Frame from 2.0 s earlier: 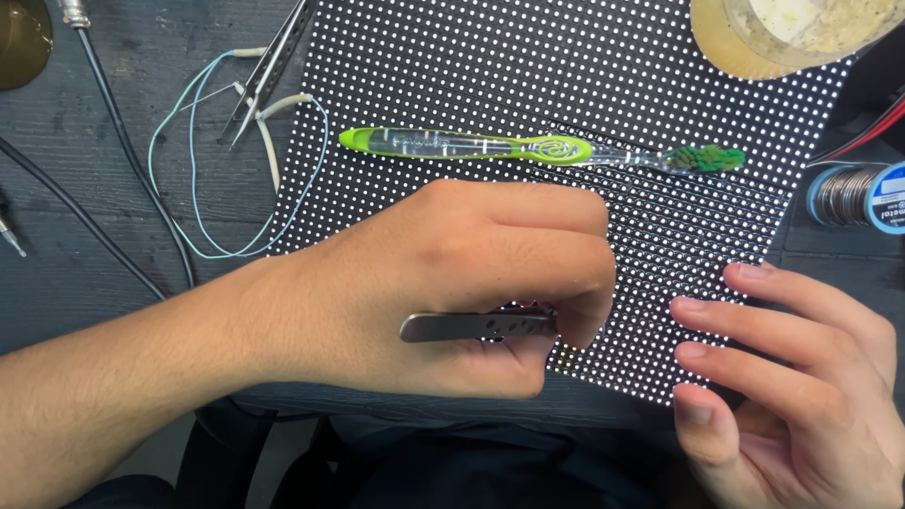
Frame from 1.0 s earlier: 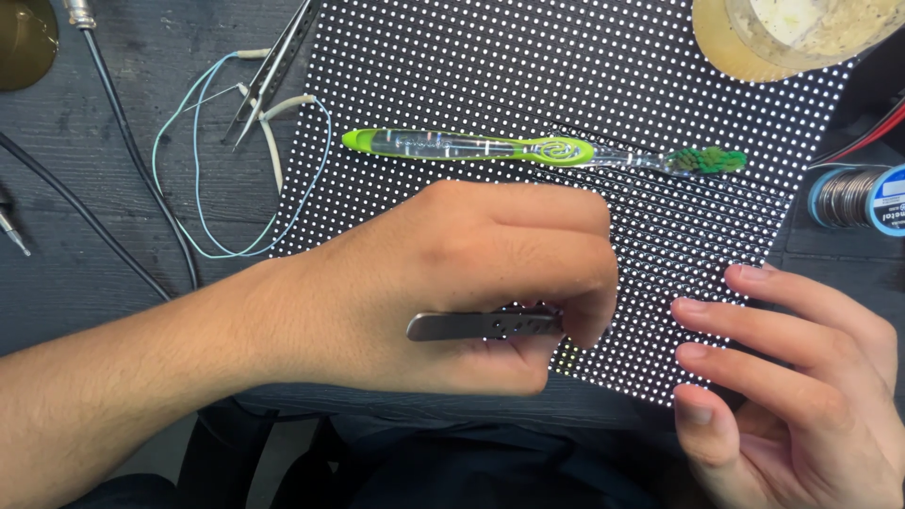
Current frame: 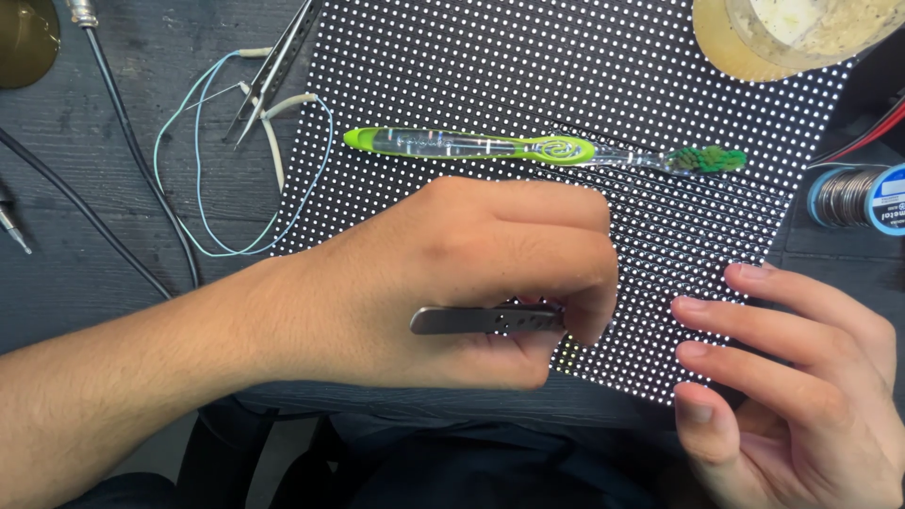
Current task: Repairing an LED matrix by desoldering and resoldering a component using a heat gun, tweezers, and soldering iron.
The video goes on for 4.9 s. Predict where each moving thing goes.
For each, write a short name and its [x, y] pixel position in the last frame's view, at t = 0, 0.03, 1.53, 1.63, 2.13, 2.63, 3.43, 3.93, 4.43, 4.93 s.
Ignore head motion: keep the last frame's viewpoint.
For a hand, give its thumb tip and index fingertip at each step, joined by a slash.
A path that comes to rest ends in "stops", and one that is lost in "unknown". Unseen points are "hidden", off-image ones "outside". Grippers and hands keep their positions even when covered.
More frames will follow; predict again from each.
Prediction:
silver straight tweezers: [509, 320] [509, 318] [506, 320] [506, 322] [505, 322] [505, 321] [506, 321] [508, 320] [489, 446] [545, 91]
left hand: [555, 327]/[569, 345] [554, 325]/[570, 346] [554, 329]/[566, 346] [555, 328]/[568, 346] [557, 327]/[568, 345] [555, 328]/[565, 346] [549, 325]/[570, 343] [551, 326]/[571, 340] [634, 457]/[664, 468] [654, 146]/[584, 68]
right hand: [696, 380]/[694, 349] [696, 380]/[694, 349] [696, 380]/[694, 349] [696, 380]/[694, 349] [697, 381]/[694, 349] [696, 380]/[694, 349] [700, 384]/[696, 351] [698, 382]/[695, 351] [681, 430]/[693, 362] [895, 500]/outside

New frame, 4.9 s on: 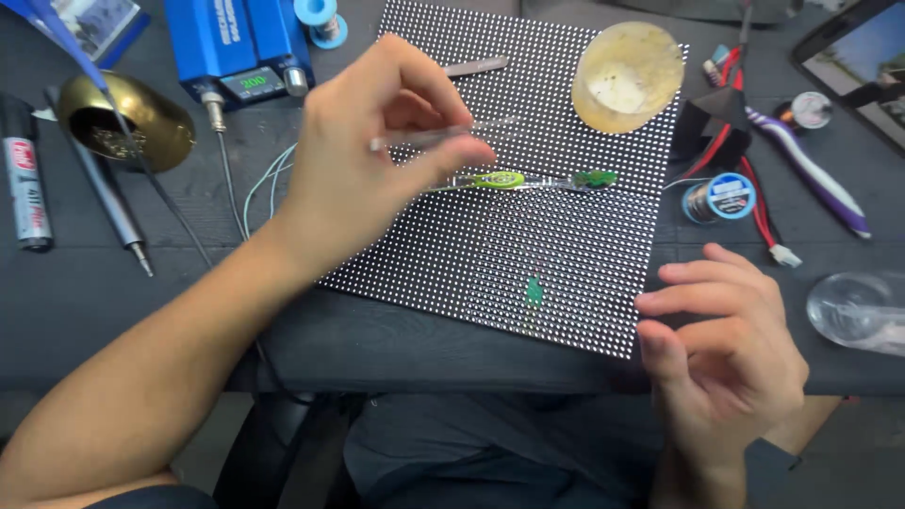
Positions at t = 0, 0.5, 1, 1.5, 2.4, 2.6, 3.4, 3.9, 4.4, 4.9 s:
silver straight tweezers: [444, 133] [469, 152] stops
green and clear toothbrush: [495, 180] [496, 185] [486, 182] [478, 223] [463, 254] [458, 229] [462, 208] [452, 134] [474, 178] [474, 188]
left hand: [492, 151]/[454, 123] [486, 204]/[467, 175] [466, 201]/[464, 191] [471, 252]/[491, 227] [474, 301]/[476, 277] [478, 303]/[480, 275] [478, 250]/[468, 233] [467, 165]/[473, 139] [483, 204]/[473, 190] [487, 175]/[465, 172]
right hand: [658, 323]/[662, 354] [690, 311]/[770, 279] [648, 319]/[674, 291] [634, 321]/[638, 302] [625, 320]/[628, 304] [623, 320]/[628, 305] [625, 321]/[628, 308] [684, 331]/[641, 298] [720, 337]/[702, 313] [739, 358]/[754, 436]

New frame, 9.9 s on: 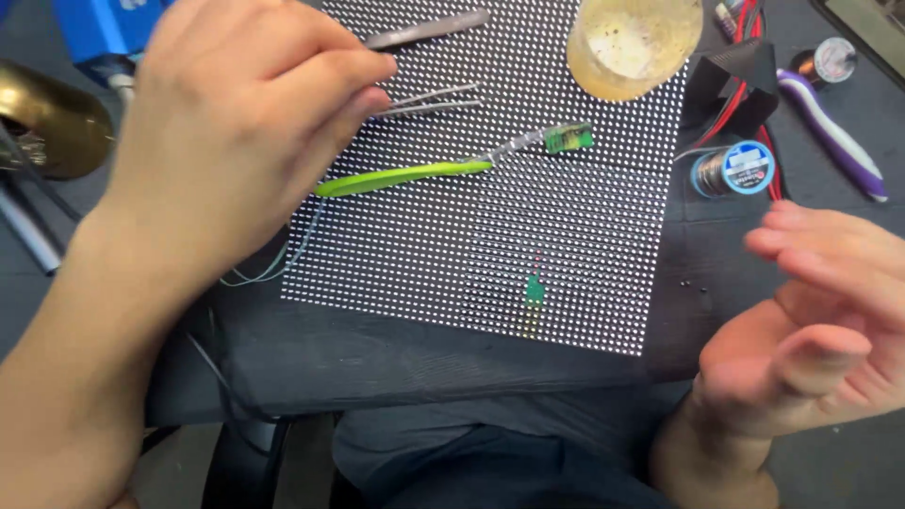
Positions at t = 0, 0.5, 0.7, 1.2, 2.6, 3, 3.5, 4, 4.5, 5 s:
silver straight tweezers: [406, 105] [406, 105] [406, 115] [349, 97] [466, 359] [477, 361] [391, 128] [377, 132] stops
yellowish plastic flux cup: [633, 40] [633, 40] [633, 40] [666, 123] [591, 276] [586, 270] [643, 256] [629, 276] [593, 299] [565, 298]
dark curved-tip tweezers: [416, 33] [416, 33] [416, 33] [416, 33] [416, 33] [416, 33] [416, 33] [416, 33] [382, 16] [432, 330]
left hand: [386, 88]/[373, 70] [398, 146]/[377, 114] [384, 135]/[367, 127] [315, 133]/[306, 113] [436, 385]/[473, 364] [453, 378]/[484, 364] [400, 138]/[360, 137] [398, 129]/[370, 121] [318, 57]/outside [484, 372]/[475, 335]
right hand: [844, 349]/[796, 267] [737, 296]/[804, 198] [638, 206]/[754, 44] [616, 208]/[765, 48] [546, 323]/[627, 244] [549, 315]/[619, 231] [565, 306]/[702, 196] [566, 336]/[688, 219] [539, 375]/[640, 261] [529, 357]/[594, 252]

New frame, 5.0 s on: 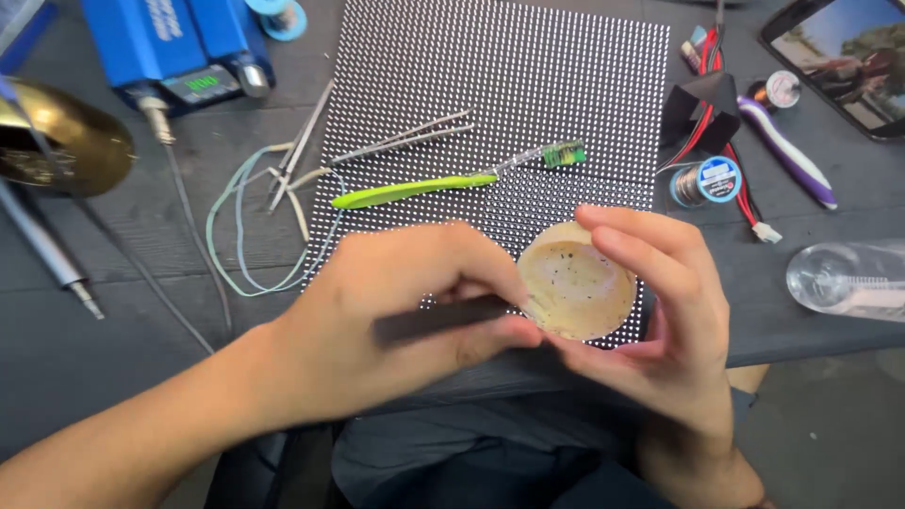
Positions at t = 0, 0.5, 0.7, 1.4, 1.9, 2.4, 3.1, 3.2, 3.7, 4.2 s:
yellowish plastic flux cup: [575, 283] [557, 277] [554, 276] [563, 268] [554, 244] [554, 244] [554, 244] [555, 253] [555, 262] [554, 263]
dark curved-tip tweezers: [460, 314] [501, 348] [524, 353] [474, 338] [502, 371] [470, 316] [479, 319] [481, 330] [508, 326] [513, 320]
left hand: [523, 335]/[514, 303] [505, 346]/[551, 316] [542, 358]/[516, 337] [492, 325]/[516, 307] [538, 358]/[563, 324] [468, 346]/[502, 305] [493, 307]/[518, 289] [496, 324]/[523, 293] [521, 325]/[524, 336] [528, 313]/[524, 332]
right hand: [548, 334]/[604, 237] [549, 345]/[592, 264] [550, 345]/[586, 259] [537, 330]/[601, 231] [604, 325]/[568, 293] [741, 221]/[852, 174] [552, 302]/[588, 200] [546, 310]/[596, 211] [551, 314]/[598, 261] [547, 312]/[590, 268]

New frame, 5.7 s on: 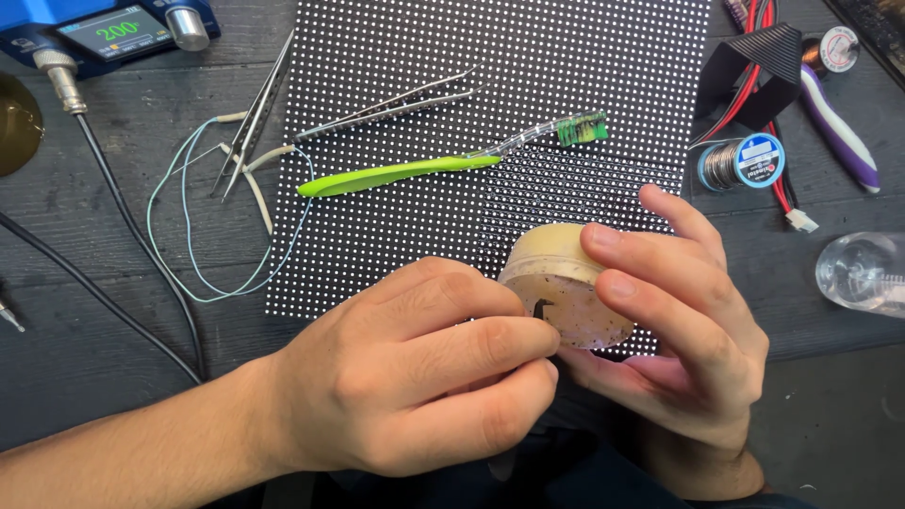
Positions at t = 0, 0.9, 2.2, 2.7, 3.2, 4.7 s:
yellowish plastic flux cup: [568, 286] [681, 180] [659, 170] stops
dark curved-tip tweezers: [520, 379] [457, 343] [498, 342] [456, 363] [464, 349] [464, 348]
left hand: [534, 368]/[531, 379] [508, 323]/[510, 308] [518, 332]/[525, 316] [483, 329]/[483, 334] [492, 352]/[498, 317] [489, 348]/[495, 319]
right hand: [557, 341]/[615, 287] [650, 243]/[773, 146] [610, 483]/[639, 430] [620, 428]/[630, 433] [564, 438]/[620, 431] [574, 484]/[612, 417]

